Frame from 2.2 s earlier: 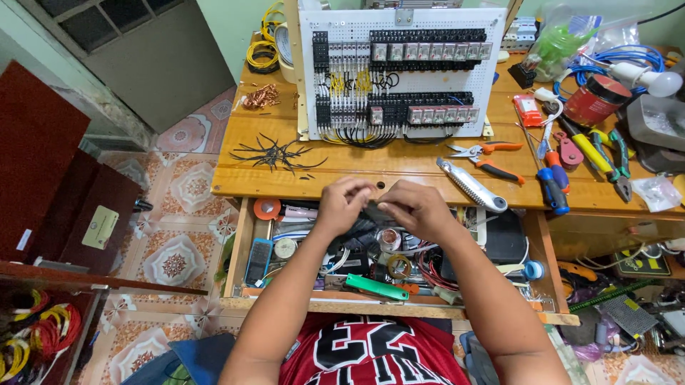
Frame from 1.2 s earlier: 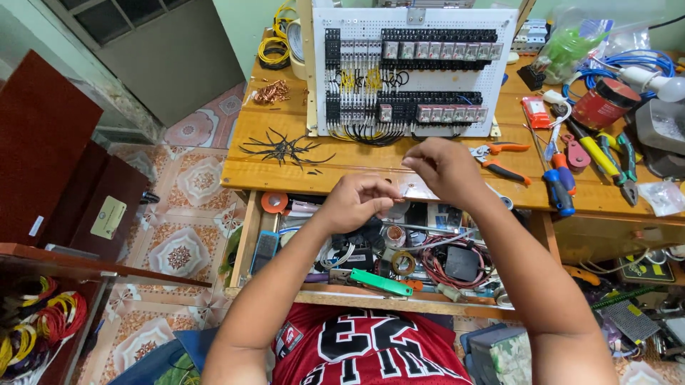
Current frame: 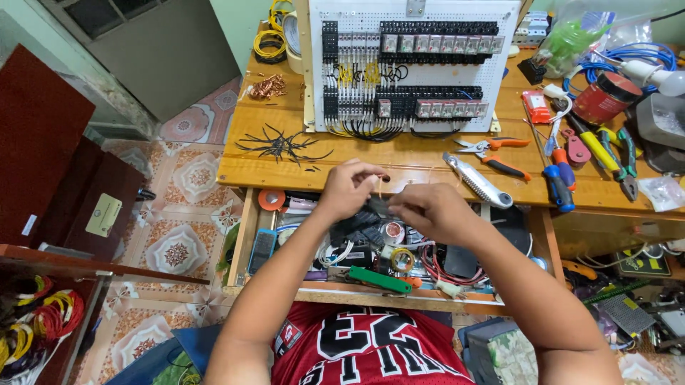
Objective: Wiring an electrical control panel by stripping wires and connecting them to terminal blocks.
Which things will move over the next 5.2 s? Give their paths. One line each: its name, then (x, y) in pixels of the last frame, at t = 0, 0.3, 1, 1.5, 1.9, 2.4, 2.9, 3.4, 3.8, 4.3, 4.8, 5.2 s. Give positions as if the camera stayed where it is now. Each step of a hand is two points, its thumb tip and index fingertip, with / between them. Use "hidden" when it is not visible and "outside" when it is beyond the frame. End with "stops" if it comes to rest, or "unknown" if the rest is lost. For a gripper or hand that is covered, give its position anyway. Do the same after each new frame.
thin bare copper wire: (381, 183) (396, 198) (393, 213) (374, 163) (389, 185) (404, 216) (369, 184) (401, 190) (388, 192) (398, 211) (366, 177) (395, 213)
left hand: (374, 179)/(381, 170) (388, 205)/(394, 197) (386, 214)/(392, 193) (370, 165)/(373, 156) (380, 193)/(381, 154) (396, 223)/(401, 200) (355, 174)/(362, 162) (385, 196)/(395, 184) (381, 205)/(390, 177) (391, 216)/(400, 201) (359, 181)/(366, 173) (389, 216)/(397, 201)
right hand: (393, 210)/(388, 205) (401, 195)/(395, 190) (394, 183)/(393, 181) (394, 194)/(389, 192) (400, 177)/(403, 178) (410, 176)/(411, 182) (394, 223)/(385, 222) (414, 182)/(406, 181) (402, 192)/(403, 187) (407, 188)/(400, 182) (392, 216)/(387, 212) (396, 182)/(392, 180)

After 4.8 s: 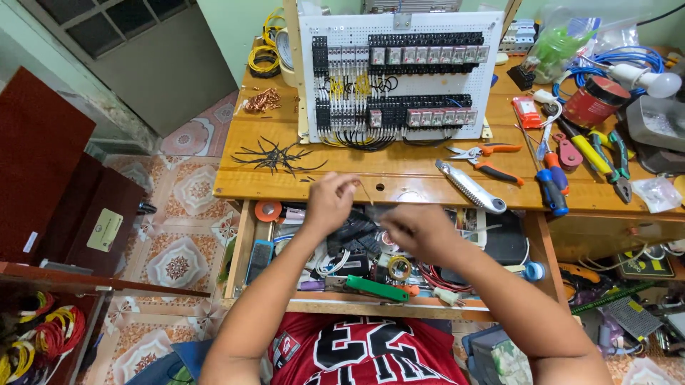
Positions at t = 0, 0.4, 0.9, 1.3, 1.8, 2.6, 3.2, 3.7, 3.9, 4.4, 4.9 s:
thin bare copper wire: (361, 187) (389, 222) (361, 190) (387, 224) (366, 205) (371, 202) (358, 184) (397, 218) (387, 198) (335, 153) (384, 209)
left hand: (354, 191)/(361, 183) (382, 226)/(390, 210) (352, 187)/(360, 176) (382, 238)/(382, 189) (359, 202)/(364, 191) (361, 205)/(365, 194) (354, 182)/(359, 172) (389, 225)/(399, 217) (380, 207)/(387, 180) (336, 160)/(337, 147) (378, 215)/(370, 156)
right hand: (387, 226)/(381, 221) (390, 191)/(386, 190) (375, 226)/(378, 231) (387, 192)/(385, 191) (375, 210)/(369, 210) (375, 202)/(372, 203) (373, 203)/(372, 204) (405, 176)/(410, 175) (404, 179)/(408, 183) (379, 203)/(380, 205) (385, 153)/(390, 154)

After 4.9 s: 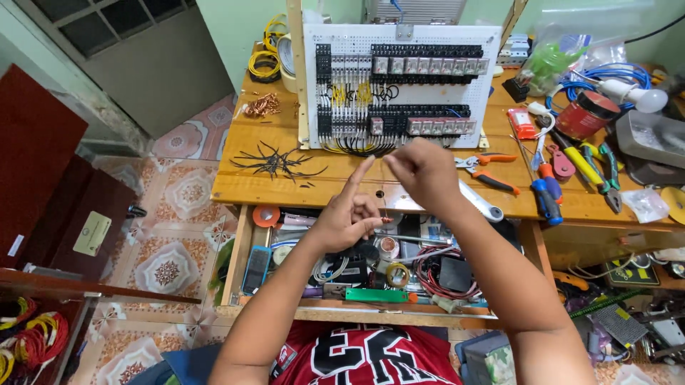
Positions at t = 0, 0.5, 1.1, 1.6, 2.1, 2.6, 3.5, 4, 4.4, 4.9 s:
thin bare copper wire: (385, 216) (342, 176) (380, 213) (360, 194) (366, 195) (389, 223) (387, 220) (382, 202) (376, 199) (392, 224)
left hand: (380, 222)/(372, 163) (342, 183)/(345, 171) (373, 218)/(357, 155) (355, 199)/(356, 186) (359, 197)/(361, 173) (380, 228)/(384, 201) (380, 224)/(378, 182) (372, 203)/(373, 192) (377, 210)/(376, 181) (387, 226)/(391, 206)
right hand: (387, 161)/(392, 162) (383, 217)/(386, 220) (373, 190)/(384, 191) (399, 198)/(400, 199) (375, 219)/(379, 218) (401, 183)/(402, 180) (390, 186)/(392, 184) (398, 195)/(398, 194) (382, 216)/(389, 214) (391, 193)/(395, 190)

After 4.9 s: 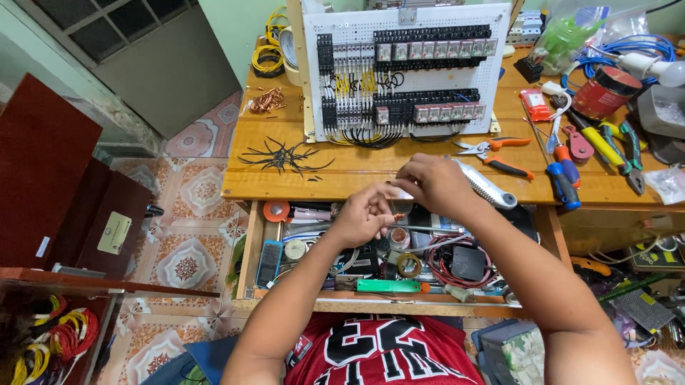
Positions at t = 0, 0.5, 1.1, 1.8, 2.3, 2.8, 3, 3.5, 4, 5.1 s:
thin bare copper wire: (398, 215) (373, 184) (379, 189) (367, 180) (373, 185) (386, 199) (376, 190) (376, 194) (380, 192) (384, 210)
left hand: (393, 217)/(397, 197) (370, 189)/(374, 179) (376, 188)/(379, 174) (364, 184)/(368, 172) (369, 188)/(371, 170) (378, 203)/(376, 176) (371, 193)/(379, 178) (375, 197)/(379, 186) (390, 202)/(385, 184) (384, 213)/(390, 223)
right hand: (396, 184)/(400, 181) (394, 197)/(396, 194) (383, 210)/(389, 207) (385, 203)/(385, 200) (384, 200)/(383, 198) (386, 191)/(392, 189) (382, 197)/(387, 196) (381, 197)/(380, 194) (387, 194)/(385, 192) (386, 212)/(384, 210)

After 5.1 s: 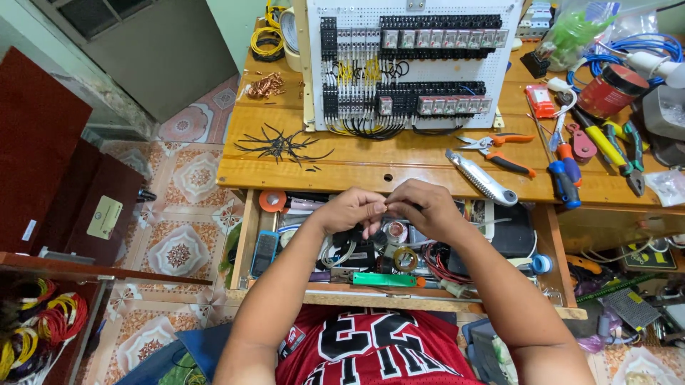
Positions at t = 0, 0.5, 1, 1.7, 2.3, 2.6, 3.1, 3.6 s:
thin bare copper wire: (385, 203) (387, 185) (385, 191) (382, 212) (386, 193) (389, 203) (300, 111) (267, 65)
left hand: (385, 206)/(390, 216) (387, 189)/(387, 182) (384, 190)/(390, 188) (377, 201)/(390, 218) (387, 197)/(385, 194) (390, 208)/(387, 202) (310, 108)/(300, 102) (272, 65)/(267, 64)
right hand: (388, 205)/(386, 203) (392, 187)/(393, 184) (393, 196)/(391, 191) (382, 216)/(382, 204) (387, 196)/(390, 193) (388, 208)/(389, 203) (387, 201)/(391, 164) (383, 197)/(384, 172)

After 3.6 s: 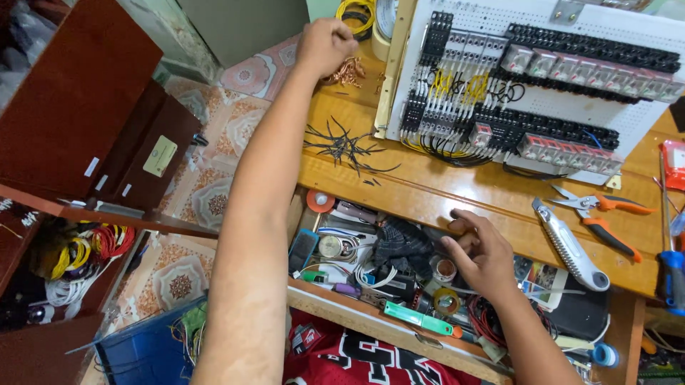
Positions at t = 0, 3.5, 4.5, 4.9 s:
blue and black handled screwdriver: (674, 262) outside (639, 134) (609, 127)
left hand: (358, 48)/(353, 45) (499, 115)/(500, 113) (510, 112)/(522, 92) (513, 102)/(521, 92)
right hand: (447, 241)/(456, 214) outside (668, 159)/outside (598, 162)/(624, 150)

